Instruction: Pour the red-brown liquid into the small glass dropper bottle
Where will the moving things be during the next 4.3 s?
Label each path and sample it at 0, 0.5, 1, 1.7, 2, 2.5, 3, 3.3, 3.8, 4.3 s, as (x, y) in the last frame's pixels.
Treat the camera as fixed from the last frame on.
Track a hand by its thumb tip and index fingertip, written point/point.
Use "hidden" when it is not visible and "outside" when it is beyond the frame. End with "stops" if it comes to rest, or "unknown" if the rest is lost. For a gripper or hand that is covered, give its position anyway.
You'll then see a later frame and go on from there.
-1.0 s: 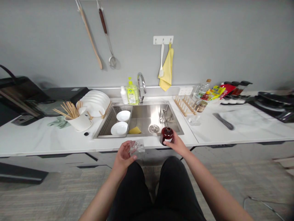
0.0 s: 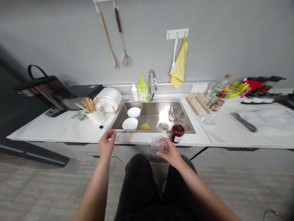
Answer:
clear square bottle: (159, 146) (160, 147) (160, 150) (163, 153) (164, 153) (163, 153) (165, 154) (165, 154) (164, 151) (160, 153)
white pump cap with tube: hidden (104, 129) (146, 149) (160, 150) (161, 149) (161, 151) (162, 151) (161, 151) (160, 149) (158, 148)
left hand: (116, 133)/(115, 132) (108, 130)/(104, 130) (147, 153)/(148, 147) (160, 155)/(168, 148) (160, 156)/(169, 149) (156, 154)/(163, 148) (159, 156)/(164, 154) (160, 155)/(161, 152) (158, 152)/(158, 154) (160, 155)/(158, 148)
right hand: (157, 153)/(160, 141) (159, 155)/(163, 143) (160, 158)/(163, 144) (161, 161)/(165, 144) (161, 161)/(165, 144) (162, 162)/(165, 145) (161, 163)/(164, 146) (161, 163)/(164, 146) (162, 161)/(166, 145) (159, 161)/(161, 147)

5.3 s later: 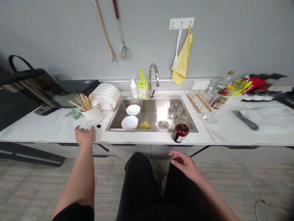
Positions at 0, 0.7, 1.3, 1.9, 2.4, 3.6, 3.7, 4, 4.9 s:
clear square bottle: (212, 118) (212, 118) (213, 119) (207, 154) (174, 165) (175, 158) (175, 159) (174, 160) (172, 158)
white pump cap with tube: (206, 117) (206, 117) (208, 118) (207, 147) (171, 159) (174, 152) (172, 154) (172, 156) (172, 152)
left hand: (94, 127)/(81, 127) (146, 124)/(140, 132) (147, 122)/(143, 130) (176, 149)/(178, 143) (179, 168)/(172, 160) (174, 159)/(174, 152) (175, 160)/(171, 149) (175, 163)/(171, 152) (172, 153)/(167, 150)
right hand: (171, 160)/(169, 154) (194, 125)/(197, 131) (208, 118)/(219, 117) (203, 163)/(204, 144) (169, 174)/(171, 153) (170, 167)/(172, 149) (169, 167)/(172, 149) stops

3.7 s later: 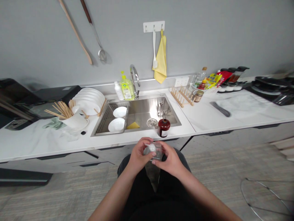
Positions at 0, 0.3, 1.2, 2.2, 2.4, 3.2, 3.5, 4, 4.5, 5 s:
clear square bottle: (155, 152) (154, 153) (152, 152) (155, 149) (155, 149) (149, 148) (148, 148) (149, 146) (147, 146) (142, 144)
white pump cap with tube: (152, 147) (151, 149) (149, 146) (147, 141) (147, 142) (111, 143) (80, 144) (82, 139) (80, 138) (87, 134)
left hand: (155, 153)/(152, 144) (155, 156)/(152, 147) (152, 148)/(148, 145) (148, 143)/(150, 136) (148, 143)/(149, 137) (111, 144)/(107, 143) (83, 142)/(79, 144) (88, 136)/(84, 139) (83, 137)/(78, 138) (141, 153)/(138, 135)
right hand: (152, 161)/(154, 144) (152, 162)/(154, 144) (151, 161)/(153, 144) (152, 158)/(155, 142) (153, 157)/(155, 142) (148, 156)/(151, 141) (147, 155)/(150, 141) (148, 153)/(151, 140) (146, 154)/(148, 140) (141, 153)/(143, 136)

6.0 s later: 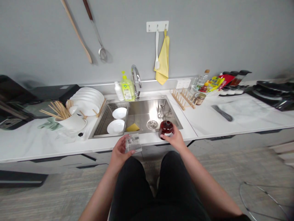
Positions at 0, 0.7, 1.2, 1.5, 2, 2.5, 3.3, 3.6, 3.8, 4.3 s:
red-brown bottle with white label: (166, 130) (155, 108) (152, 109) (151, 109) (151, 110) (150, 111) stops
clear square bottle: (133, 144) (138, 105) stops
left hand: (134, 150)/(127, 136) (138, 109)/(134, 101) (142, 111)/(138, 103) stops
right hand: (161, 135)/(166, 124) (152, 113)/(153, 105) (150, 114)/(150, 105) (150, 115)/(149, 106) (150, 116)/(148, 107) (150, 117)/(148, 108) stops

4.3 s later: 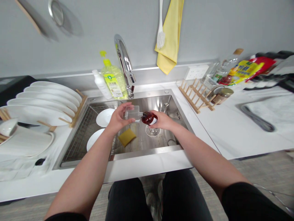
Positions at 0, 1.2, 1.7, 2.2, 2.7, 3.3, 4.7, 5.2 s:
clear square bottle: (132, 114) (133, 115) (133, 114) (134, 114) (134, 113) (135, 113) (137, 110) (139, 108)
left hand: (136, 121)/(131, 104) (136, 122)/(132, 105) (137, 122)/(132, 105) (137, 122)/(133, 103) (138, 121)/(134, 103) (139, 121)/(136, 102) (142, 118)/(141, 98) (143, 117)/(143, 96)

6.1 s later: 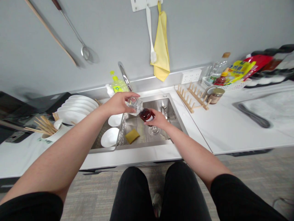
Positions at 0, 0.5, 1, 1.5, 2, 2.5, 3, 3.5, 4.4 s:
clear square bottle: (135, 105) (136, 104) (139, 101) (141, 100) (144, 99) (145, 98) (145, 98) (146, 98) (143, 99)
left hand: (137, 113)/(140, 97) (137, 112)/(141, 97) (138, 109)/(145, 94) (140, 108)/(148, 94) (141, 106)/(149, 93) (143, 106)/(151, 93) (144, 106)/(152, 93) (144, 107)/(152, 93) (143, 106)/(149, 90)

